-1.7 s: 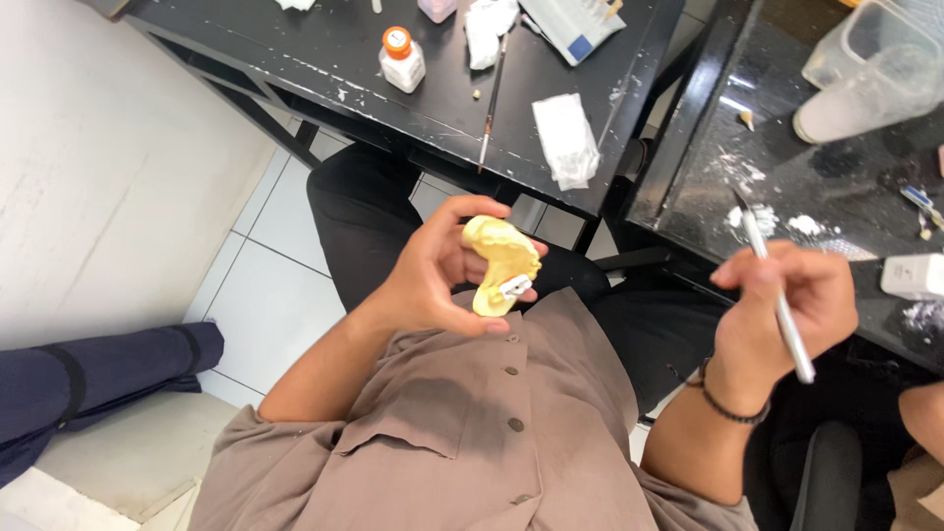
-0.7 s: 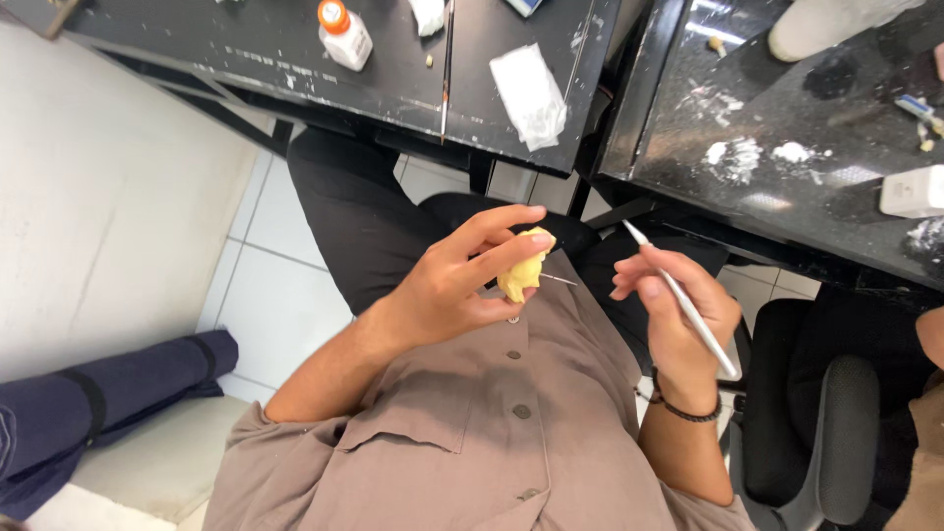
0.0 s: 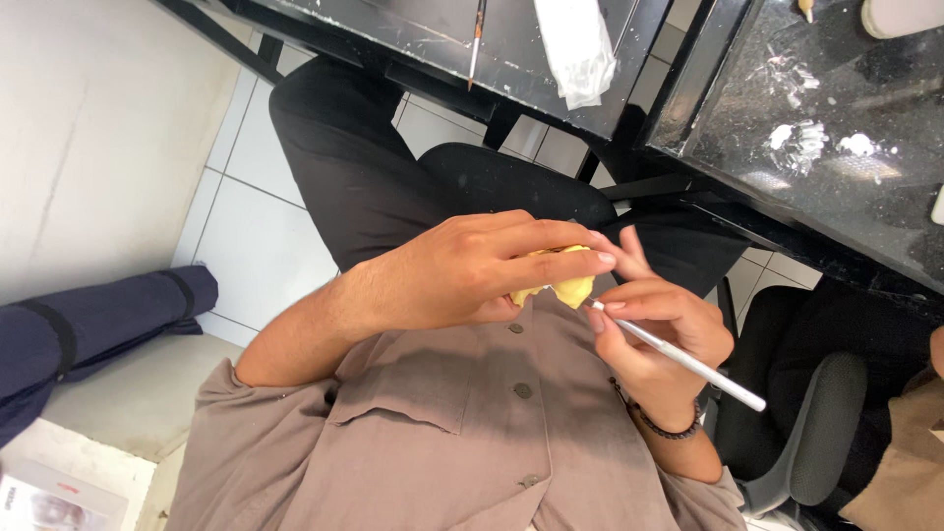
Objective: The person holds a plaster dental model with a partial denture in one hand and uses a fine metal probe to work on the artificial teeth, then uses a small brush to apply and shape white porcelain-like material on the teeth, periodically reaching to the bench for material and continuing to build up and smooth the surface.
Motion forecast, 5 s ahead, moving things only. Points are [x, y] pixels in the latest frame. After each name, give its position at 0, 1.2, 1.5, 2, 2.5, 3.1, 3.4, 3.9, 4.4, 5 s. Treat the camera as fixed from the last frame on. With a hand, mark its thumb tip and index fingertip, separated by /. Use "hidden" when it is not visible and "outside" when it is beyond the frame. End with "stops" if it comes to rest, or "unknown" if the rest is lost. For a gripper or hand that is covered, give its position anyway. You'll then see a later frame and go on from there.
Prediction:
yellow plaster dental model: [561, 279] [583, 293] [585, 294] [588, 293] [589, 294] [588, 295] [588, 295] [585, 297] [589, 298] [581, 303]
silver metal carving tool: [673, 351] [665, 367] [666, 365] [665, 365] [666, 366] [664, 366] [664, 366] [660, 369] [664, 376] [670, 398]
left hand: [515, 293]/[601, 263] [529, 309]/[627, 276] [529, 308]/[627, 276] [531, 304]/[627, 278] [537, 301]/[631, 279] [536, 301]/[628, 280] [537, 298]/[629, 278] [533, 309]/[627, 282] [535, 305]/[628, 283] [536, 311]/[616, 285]
right hand: [592, 306]/[613, 304] [587, 310]/[609, 308] [588, 310]/[610, 307] [587, 310]/[610, 308] [589, 313]/[609, 308] [589, 316]/[609, 308] [589, 314]/[607, 306] [587, 314]/[605, 309] [590, 315]/[611, 310] [598, 331]/[622, 330]

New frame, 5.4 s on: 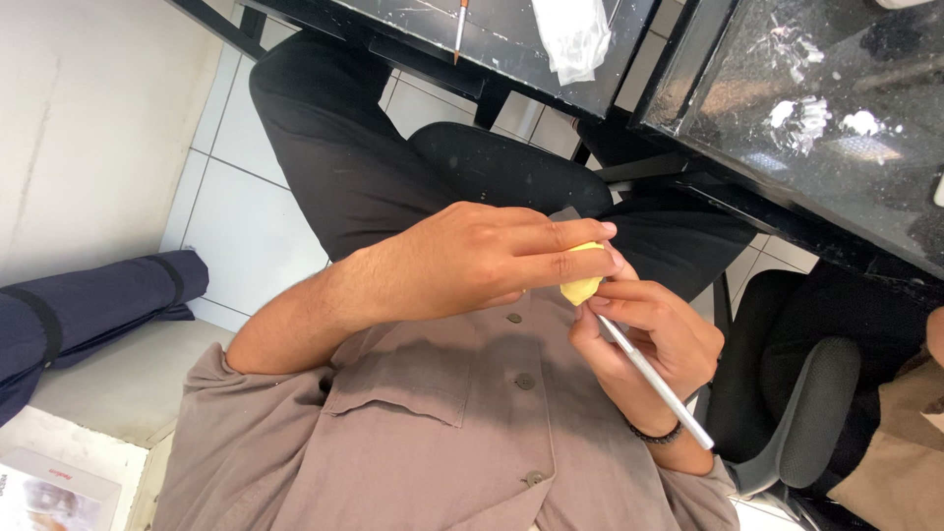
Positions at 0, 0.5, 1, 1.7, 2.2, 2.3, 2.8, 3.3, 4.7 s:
left hand: [543, 269]/[617, 256] [525, 283]/[617, 259] stops

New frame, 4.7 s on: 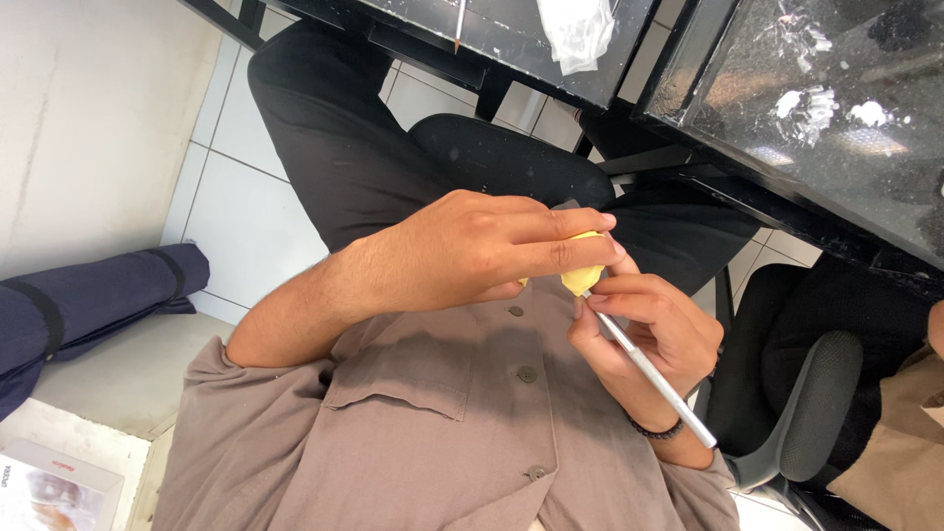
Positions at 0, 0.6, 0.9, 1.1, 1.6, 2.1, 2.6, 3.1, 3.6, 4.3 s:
yellow plaster dental model: [580, 271] [570, 271] [471, 191] [409, 164] [351, 122] [366, 137] [440, 143] [463, 139] [400, 142] [383, 131]
silver metal carving tool: [651, 370] [667, 371] [704, 171] outside outside outside stops
thin black-handled brush: [460, 24] [460, 24] [460, 24] [460, 24] [460, 24] outside outside outside [596, 10] [552, 13]
left hand: [525, 273]/[614, 248] [516, 272]/[606, 240] [475, 232]/[482, 146] [430, 206]/[410, 109] [381, 171]/[341, 68] [395, 183]/[371, 88] [455, 197]/[448, 90] [477, 195]/[472, 81] [429, 195]/[405, 85] [414, 184]/[388, 77]
right hand: [577, 299]/[599, 295] [599, 299]/[621, 298] [639, 125]/[616, 168] [515, 17]/[542, 56] outside outside outside outside outside outside

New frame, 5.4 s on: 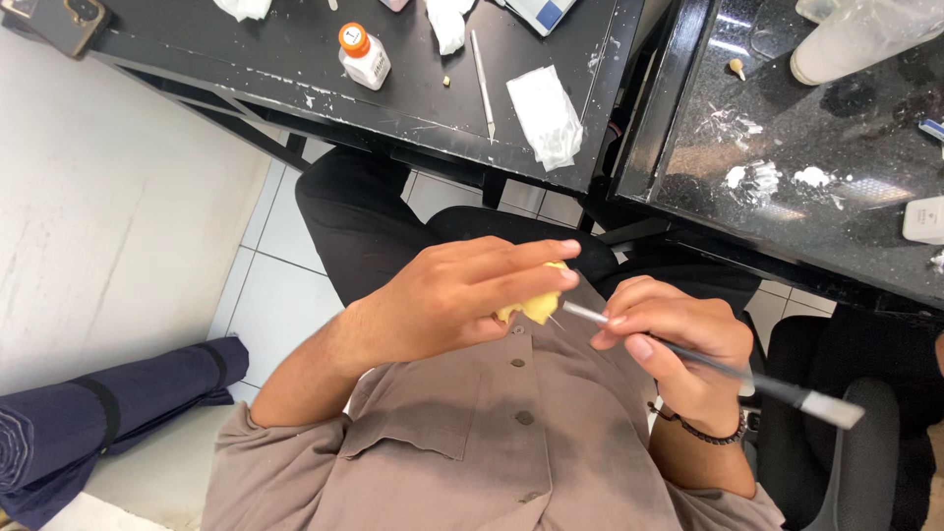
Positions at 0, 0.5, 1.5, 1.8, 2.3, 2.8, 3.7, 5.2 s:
yellow plaster dental model: [534, 299] [553, 306] [535, 325] [548, 323] [555, 324] [559, 328] stops
thin black-handled brush: [705, 361] [724, 375] [707, 399] [701, 401] [704, 392] [711, 396] [710, 400] [711, 409]
left hand: [507, 313]/[565, 275] [522, 330]/[596, 279] [510, 342]/[576, 302] [505, 331]/[584, 302] [505, 330]/[586, 300] [512, 324]/[595, 303] stops
right hand: [632, 341]/[625, 330] [629, 339]/[646, 338] [604, 351]/[620, 353] [593, 349]/[598, 338] [590, 342]/[596, 331] [589, 339]/[599, 329] [589, 339]/[597, 327] [590, 339]/[599, 334]

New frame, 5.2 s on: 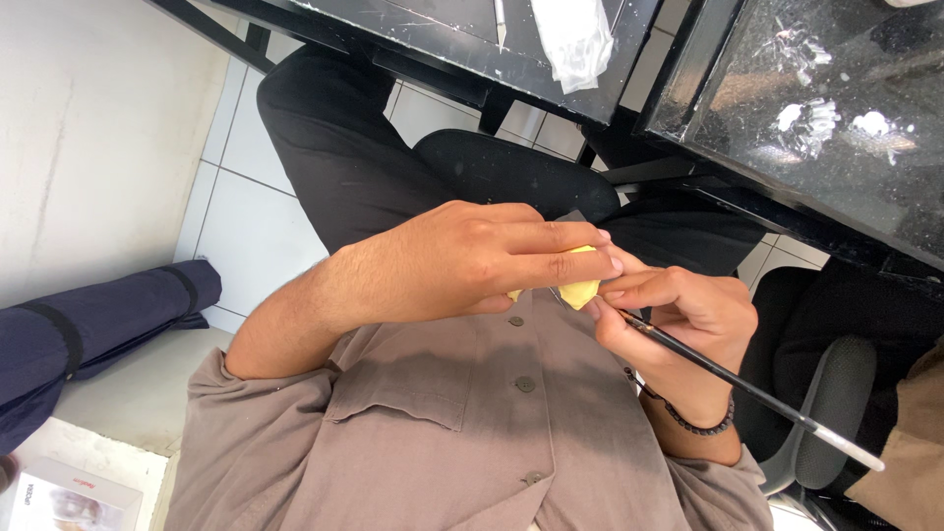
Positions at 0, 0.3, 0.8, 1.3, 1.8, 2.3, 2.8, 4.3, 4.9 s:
yellow plaster dental model: [571, 286] [571, 286] [570, 289] [550, 295] [486, 215] [439, 186] [430, 173] [545, 253] [546, 258]
thin black-handled brush: [733, 381] [737, 383] [748, 389] [776, 387] [697, 297] [608, 149] [604, 133] [735, 309] [728, 332]
left hand: [515, 278]/[622, 264] [514, 282]/[622, 265] [512, 282]/[621, 273] [525, 303]/[568, 288] [482, 242]/[505, 184] [451, 215]/[446, 141] [443, 207]/[432, 128] [492, 273]/[575, 217] [498, 279]/[574, 225]
right hand: [600, 294]/[612, 290] [597, 297]/[612, 294] [607, 304]/[618, 302] [687, 349]/[710, 339] [624, 250]/[642, 247] [577, 86]/[584, 72] [577, 87]/[584, 92] [590, 247]/[607, 258] [588, 263]/[607, 271]

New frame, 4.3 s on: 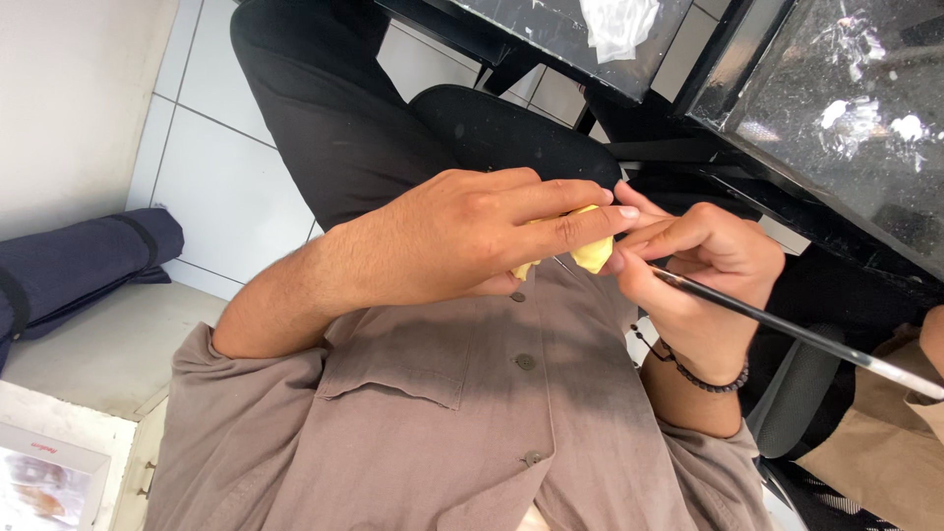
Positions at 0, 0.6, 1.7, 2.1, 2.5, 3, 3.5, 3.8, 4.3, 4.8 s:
thin black-handled brush: [774, 323] [766, 346] [765, 348] [765, 347] [764, 349] [764, 349] [767, 351] [768, 356] [764, 356] [770, 361]

